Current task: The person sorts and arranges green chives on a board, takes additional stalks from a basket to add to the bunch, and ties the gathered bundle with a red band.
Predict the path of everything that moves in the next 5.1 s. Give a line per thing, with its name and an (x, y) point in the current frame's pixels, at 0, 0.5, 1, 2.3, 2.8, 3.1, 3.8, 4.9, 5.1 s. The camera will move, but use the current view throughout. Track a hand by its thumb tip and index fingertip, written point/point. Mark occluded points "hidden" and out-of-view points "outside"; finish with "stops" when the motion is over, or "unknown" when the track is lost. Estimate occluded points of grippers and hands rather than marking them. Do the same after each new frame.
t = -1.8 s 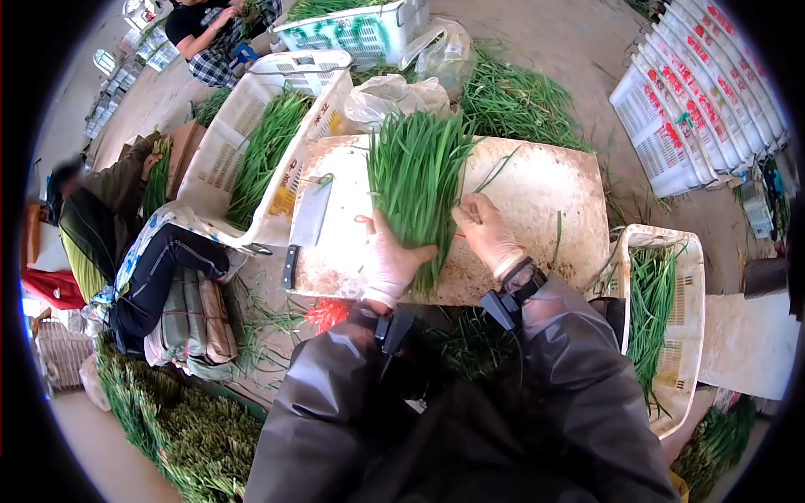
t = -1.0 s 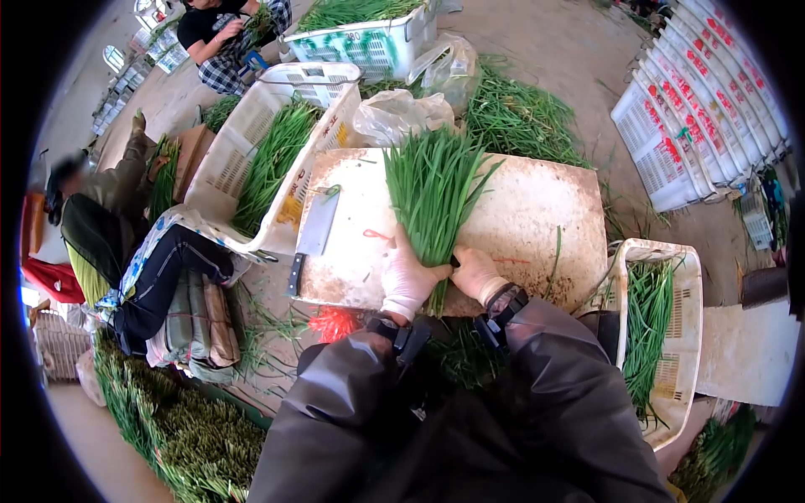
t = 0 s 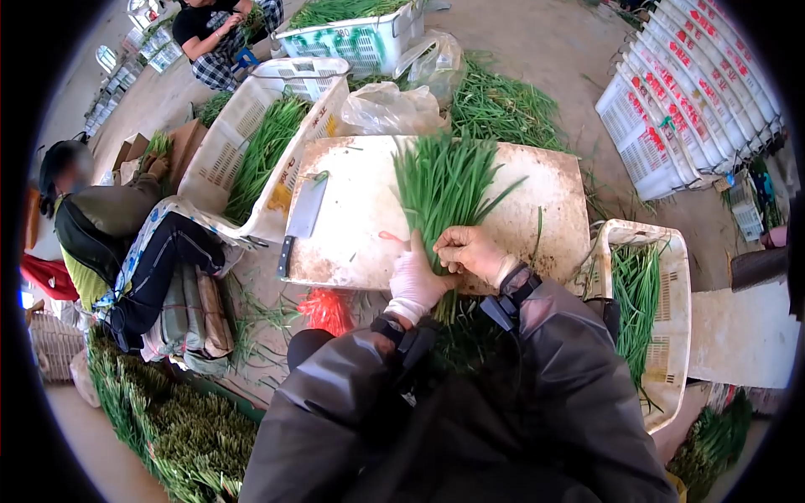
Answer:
bunch of green chives: (444, 207) (440, 225) stops
red tying band: (425, 244) (444, 248) (444, 239) (440, 248) (442, 247) (442, 249) stops
left hand: (459, 281)/(409, 231) (407, 240)/(391, 230) (421, 268)/(414, 267) (401, 258)/(402, 252) (408, 267)/(415, 253) (417, 266)/(427, 251) (421, 271)/(416, 259) (433, 301)/(432, 301) (429, 378)/(423, 371)
right hand: (439, 252)/(437, 252) (455, 245)/(445, 246) (436, 251)/(442, 251) (424, 261)/(452, 247) (424, 265)/(454, 247) (425, 269)/(452, 247) (440, 261)/(449, 246) stops

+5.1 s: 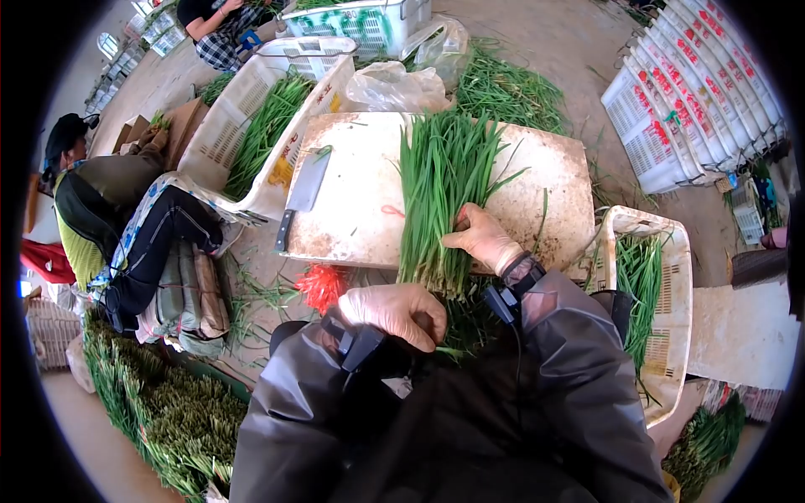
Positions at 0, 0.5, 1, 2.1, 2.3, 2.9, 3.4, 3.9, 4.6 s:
single chive leaf: (450, 352) hidden hidden (336, 202) stops
left hand: (433, 353)/(426, 345) (429, 278)/(424, 274) (282, 211)/(286, 221) (438, 230)/(442, 201) (441, 230)/(446, 205) (443, 213)/(445, 199) (387, 181)/(387, 177) (410, 270)/(419, 258) (377, 216)/(375, 209)

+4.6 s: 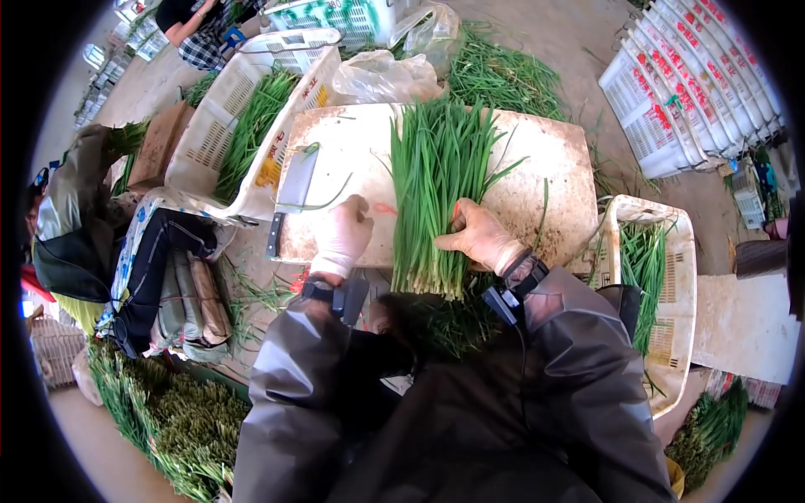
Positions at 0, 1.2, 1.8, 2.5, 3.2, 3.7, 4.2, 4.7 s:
bunch of green chives: (438, 194) (444, 194) (446, 196) (451, 200) stops
red tying band: (453, 214) (446, 226) (447, 224) (458, 222) (435, 231) (440, 237) stops
left hand: (369, 217)/(366, 210) (418, 234)/(412, 229) (430, 233)/(422, 232) (453, 239)/(445, 234) (450, 255)/(445, 245) (435, 255)/(432, 246) (435, 241)/(429, 232) (439, 243)/(438, 231)
right hand: (437, 244)/(454, 223) (459, 226)/(462, 225) (458, 234)/(464, 226) (460, 233)/(466, 229) (442, 243)/(447, 237) (446, 246)/(451, 238) (454, 251)/(459, 246) (447, 246)/(455, 243)

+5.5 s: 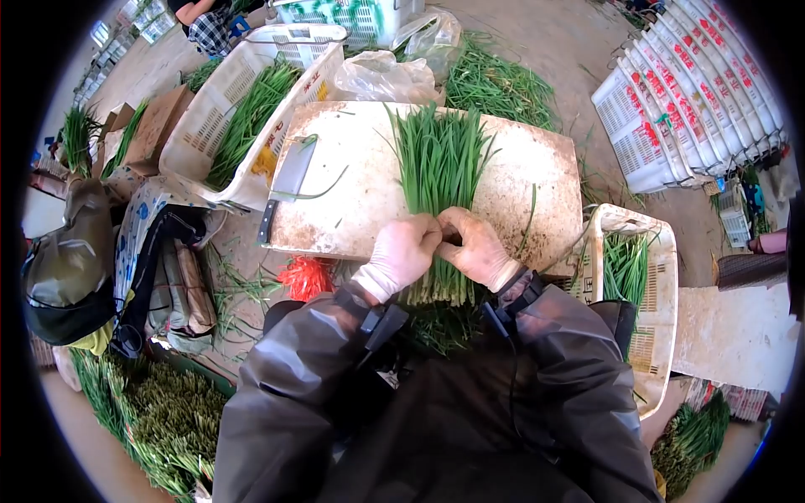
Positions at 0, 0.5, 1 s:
left hand: (433, 233)/(433, 234) (440, 234)/(437, 209) (434, 244)/(431, 228)
right hand: (438, 245)/(440, 229) (448, 229)/(451, 226) (483, 219)/(480, 220)

